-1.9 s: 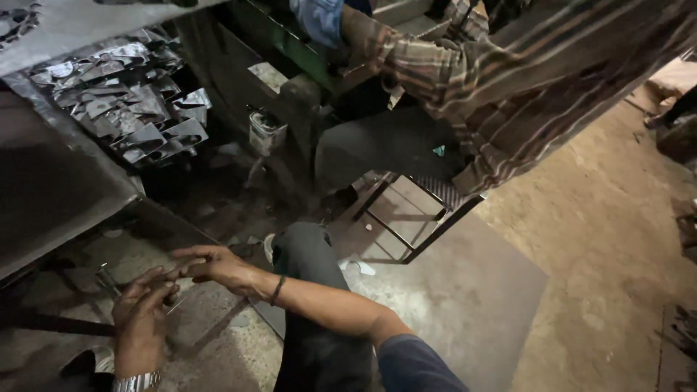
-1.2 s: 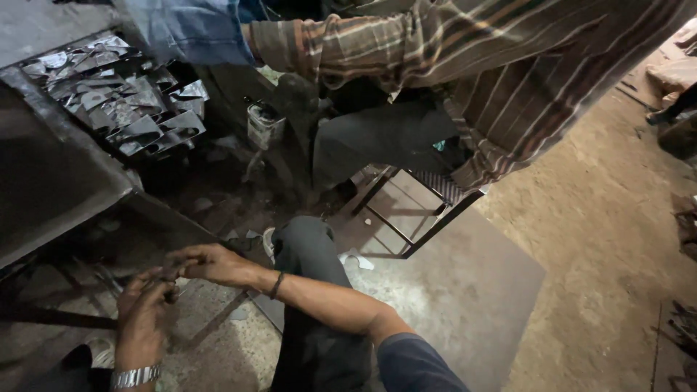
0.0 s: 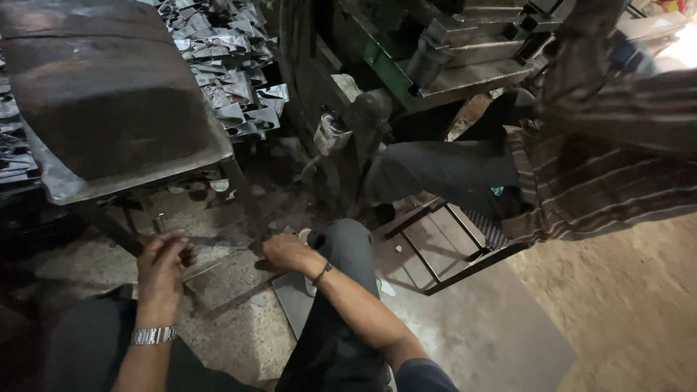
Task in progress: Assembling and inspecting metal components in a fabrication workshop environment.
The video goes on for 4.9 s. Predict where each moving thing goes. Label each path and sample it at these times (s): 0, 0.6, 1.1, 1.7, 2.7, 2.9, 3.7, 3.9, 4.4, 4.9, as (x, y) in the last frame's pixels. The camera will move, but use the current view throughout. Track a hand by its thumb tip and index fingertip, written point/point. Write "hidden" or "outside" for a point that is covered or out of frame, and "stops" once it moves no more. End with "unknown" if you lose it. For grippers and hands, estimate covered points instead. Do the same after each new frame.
small thin metal pin: hidden (205, 266) hidden hidden (222, 252) (219, 256) (229, 255) (232, 255) (239, 254) (240, 254)
left hand: (181, 240)/(181, 234) (191, 242)/(193, 237) (195, 241)/(196, 236) (195, 241)/(200, 240) (203, 240)/(205, 240) (201, 237)/(203, 236) (126, 259)/(116, 258) (205, 253)/(194, 244) (233, 255)/(234, 246) (234, 256)/(231, 249)
right hand: (256, 267)/(267, 258) (254, 272)/(247, 253) (255, 274)/(248, 254) (257, 276)/(250, 257) (277, 265)/(270, 262) (250, 275)/(238, 259) (254, 234)/(250, 221) (253, 227)/(246, 220) (250, 232)/(240, 227) (246, 229)/(235, 226)

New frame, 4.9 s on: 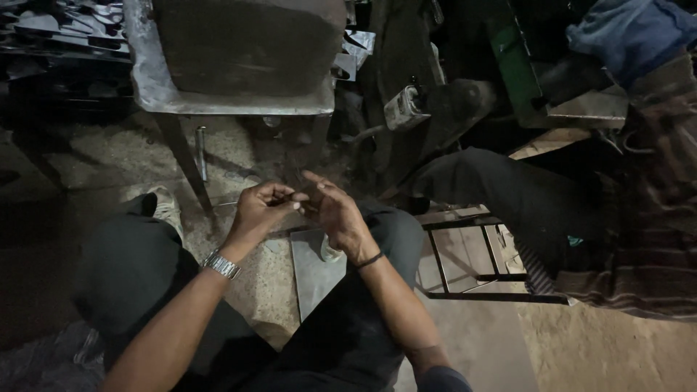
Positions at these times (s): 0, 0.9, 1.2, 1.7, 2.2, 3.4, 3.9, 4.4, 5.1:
small thin metal pin: (302, 204) hidden hidden hidden (277, 219) hidden hidden hidden hidden
left hand: (296, 204)/(294, 195) (287, 196)/(285, 199) (282, 195)/(285, 199) (257, 194)/(259, 197) (262, 211)/(264, 212) (251, 285)/(251, 270) (281, 252)/(283, 237) (273, 265)/(296, 234) (285, 284)/(292, 262)
right hand: (321, 183)/(304, 173) (317, 188)/(305, 171) (318, 189)/(303, 170) (309, 196)/(307, 173) (307, 230)/(312, 207) (248, 279)/(229, 242) (251, 296)/(229, 266) (257, 286)/(234, 270) (255, 298)/(233, 287)

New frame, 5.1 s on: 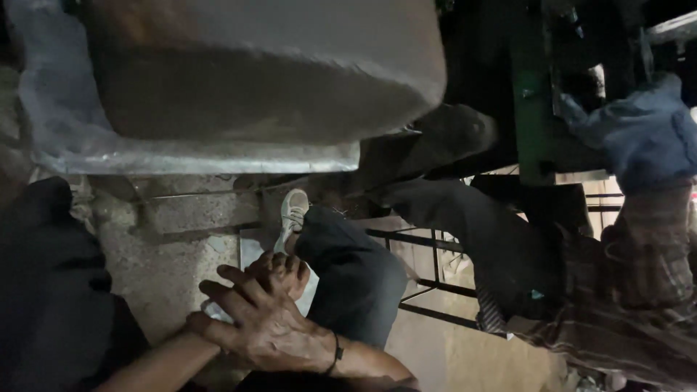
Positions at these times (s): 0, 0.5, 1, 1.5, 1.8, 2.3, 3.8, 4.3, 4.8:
left hand: (244, 285)/(254, 262) (284, 310)/(285, 293) (261, 275)/(262, 276) (253, 251)/(256, 241) (240, 252)/(237, 241) (237, 258)/(246, 241) (225, 357)/(210, 338) (207, 346)/(186, 328) unknown
right hand: (219, 334)/(193, 323) (243, 359)/(228, 288) (264, 276)/(274, 242) (269, 253)/(283, 232) (266, 256)/(289, 252) (291, 252)/(293, 245) (218, 157)/(218, 157) (179, 136)/(175, 132) (125, 142)/(127, 146)

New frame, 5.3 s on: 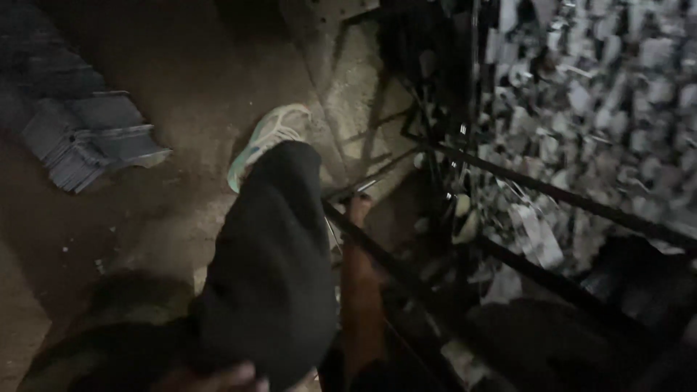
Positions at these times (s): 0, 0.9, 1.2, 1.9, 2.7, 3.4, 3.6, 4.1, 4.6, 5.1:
shiny metal tube: (353, 191) outside outside outside outside outside outside outside outside outside
left hand: outside/(251, 380) outside outside outside outside/(382, 391) outside/(372, 381) outside/(372, 382) outside/(367, 380) outside/(361, 379) (342, 390)/(355, 365)
right hand: (357, 192)/(358, 195) outside outside outside outside outside outside outside outside outside

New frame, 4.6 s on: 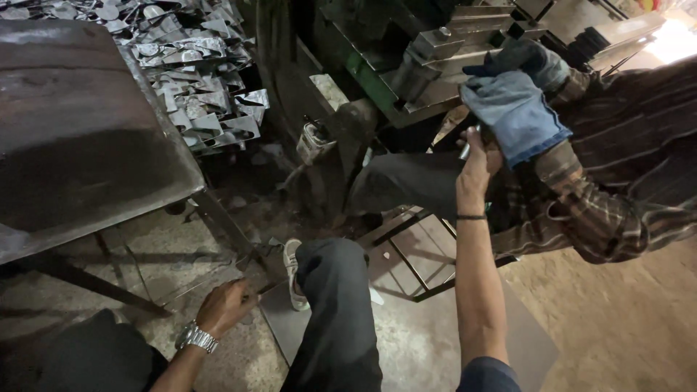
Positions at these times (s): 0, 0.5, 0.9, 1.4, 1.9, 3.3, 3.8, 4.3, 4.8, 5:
shiny metal tube: (468, 145) (464, 137) (359, 186) (268, 214) (255, 219) stops
left hand: (260, 296)/(247, 289) (257, 302)/(248, 291) (255, 303)/(242, 293) (256, 305)/(254, 287) (260, 306)/(257, 292) (251, 310)/(244, 301) stops
right hand: (471, 130)/(478, 124) (454, 154)/(455, 146) (344, 207)/(350, 195) (263, 245)/(269, 234) (250, 252)/(257, 240) (246, 251)/(253, 237) stops

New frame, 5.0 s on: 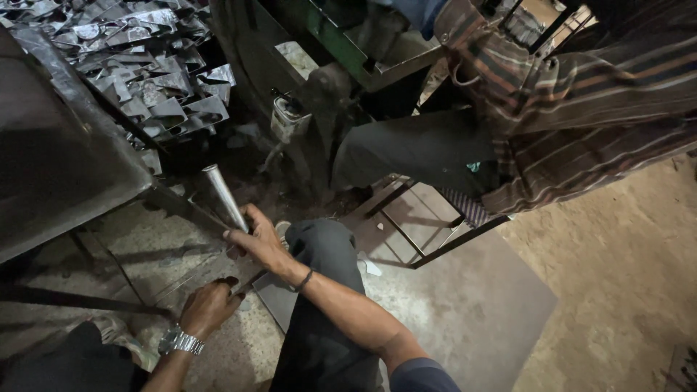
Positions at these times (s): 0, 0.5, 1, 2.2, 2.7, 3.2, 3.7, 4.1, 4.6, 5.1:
left hand: (241, 296)/(235, 279) (240, 298)/(235, 281) (242, 298)/(235, 283) (240, 299)/(233, 285) (239, 298)/(229, 294) (239, 297)/(233, 282) (237, 297)/(228, 297) (235, 298)/(228, 297) (238, 297)/(233, 285) (238, 299)/(227, 304)

